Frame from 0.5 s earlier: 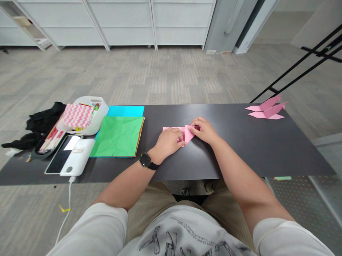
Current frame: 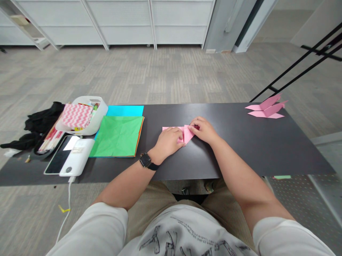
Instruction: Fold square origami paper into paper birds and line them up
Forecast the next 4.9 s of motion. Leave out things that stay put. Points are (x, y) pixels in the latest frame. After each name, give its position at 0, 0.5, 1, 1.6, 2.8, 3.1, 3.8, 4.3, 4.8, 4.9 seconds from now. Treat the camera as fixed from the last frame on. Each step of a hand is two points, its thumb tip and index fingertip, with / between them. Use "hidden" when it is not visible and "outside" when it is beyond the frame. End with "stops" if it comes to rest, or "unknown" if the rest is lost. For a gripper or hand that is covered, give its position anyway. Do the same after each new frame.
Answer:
left hand: (185, 144)/(182, 141) (185, 144)/(184, 137) (186, 144)/(184, 137) (186, 141)/(187, 134) (186, 142)/(187, 132) (187, 143)/(187, 132) (185, 141)/(187, 133) (180, 134)/(186, 131) (178, 132)/(184, 122) (173, 126)/(176, 116)
right hand: (189, 127)/(190, 130) (188, 128)/(189, 129) (188, 128)/(189, 129) (192, 126)/(194, 119) (192, 131)/(201, 114) (196, 125)/(205, 113) (199, 123)/(205, 113) (187, 138)/(192, 119) (186, 141)/(189, 121) (188, 138)/(191, 120)

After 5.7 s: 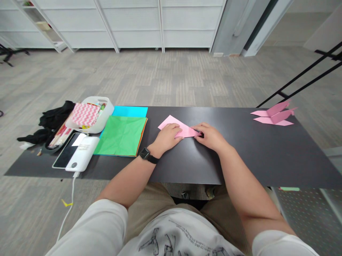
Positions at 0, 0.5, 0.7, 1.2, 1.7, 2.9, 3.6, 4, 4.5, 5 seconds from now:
pink origami paper: (177, 127) (175, 124) (184, 119) (188, 137) (191, 137) (183, 127) (185, 129) (185, 130) (185, 133) (186, 133)
left hand: (182, 137)/(183, 131) (181, 132)/(181, 132) (178, 124)/(178, 126) (184, 128)/(182, 125) (181, 134)/(182, 129) (176, 134)/(179, 131) (183, 139)/(182, 141) (182, 140)/(182, 141) (185, 143)/(184, 142) (185, 143)/(184, 141)
right hand: (197, 136)/(189, 128) (197, 129)/(195, 128) (202, 123)/(203, 113) (195, 125)/(199, 131) (194, 129)/(193, 126) (189, 138)/(186, 134) (195, 133)/(194, 134) (197, 131)/(193, 131) (199, 132)/(194, 132) (197, 131)/(192, 131)

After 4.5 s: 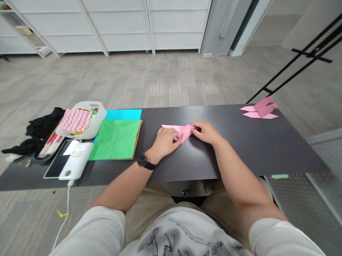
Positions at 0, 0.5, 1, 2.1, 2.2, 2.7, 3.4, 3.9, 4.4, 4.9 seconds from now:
left hand: (180, 142)/(179, 141) (180, 142)/(179, 140) (181, 142)/(183, 135) stops
right hand: (193, 131)/(189, 131) (191, 129)/(187, 129) (190, 129)/(185, 126) (189, 128)/(186, 124) (189, 128)/(186, 123) (182, 138)/(183, 124) (184, 134)/(189, 118) (192, 125)/(200, 115) (200, 120)/(204, 113) (181, 137)/(190, 118)

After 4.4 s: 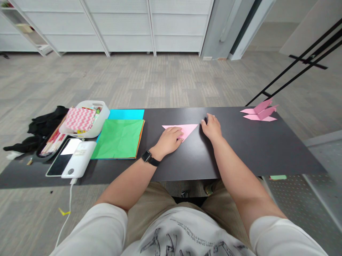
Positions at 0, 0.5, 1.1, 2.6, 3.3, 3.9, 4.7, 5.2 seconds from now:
pink origami paper: (181, 132) (181, 131) (181, 131) (187, 122) (187, 126) (186, 127) (193, 129) (192, 132)
left hand: (182, 139)/(184, 135) (184, 140)/(184, 134) (183, 141)/(184, 134) (178, 127)/(176, 130) (173, 125)/(176, 126) (173, 125)/(176, 126) (180, 125)/(180, 123) (183, 125)/(183, 128)
right hand: (202, 121)/(206, 115) (183, 138)/(191, 119) (197, 123)/(207, 115) (195, 123)/(195, 118) (197, 123)/(193, 121) (195, 126)/(194, 124) (196, 126)/(193, 127) (196, 127)/(192, 127)

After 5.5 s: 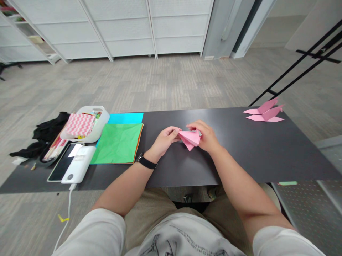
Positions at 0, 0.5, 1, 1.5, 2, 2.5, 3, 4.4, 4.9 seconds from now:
pink origami paper: (190, 139) (192, 138) (190, 141) (185, 144) (184, 135) (184, 137) (184, 146) stops
left hand: (180, 129)/(181, 131) (183, 131)/(182, 134) (181, 130)/(179, 133) (178, 129)/(175, 127) (179, 133)/(177, 133) (174, 129)/(173, 125) (177, 137)/(179, 135) (184, 146)/(186, 135) (182, 148)/(185, 137)
right hand: (189, 135)/(186, 129) (189, 133)/(190, 118) (195, 134)/(192, 116) (192, 126)/(186, 125) (189, 134)/(187, 134) (194, 123)/(189, 125) (184, 135)/(183, 131) stops

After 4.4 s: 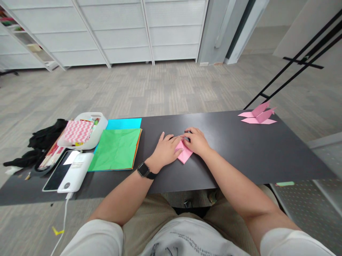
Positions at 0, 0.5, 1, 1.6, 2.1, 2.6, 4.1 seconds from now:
left hand: (182, 150)/(184, 139) (180, 152)/(183, 141) (167, 159)/(172, 152) (182, 144)/(184, 135) (182, 148)/(183, 137) (184, 151)/(185, 140) (185, 151)/(185, 139)
right hand: (183, 139)/(180, 137) (183, 139)/(180, 137) (183, 139)/(180, 137) (184, 141)/(181, 138) (185, 141)/(183, 140) (191, 145)/(188, 145) (187, 140)/(182, 138)

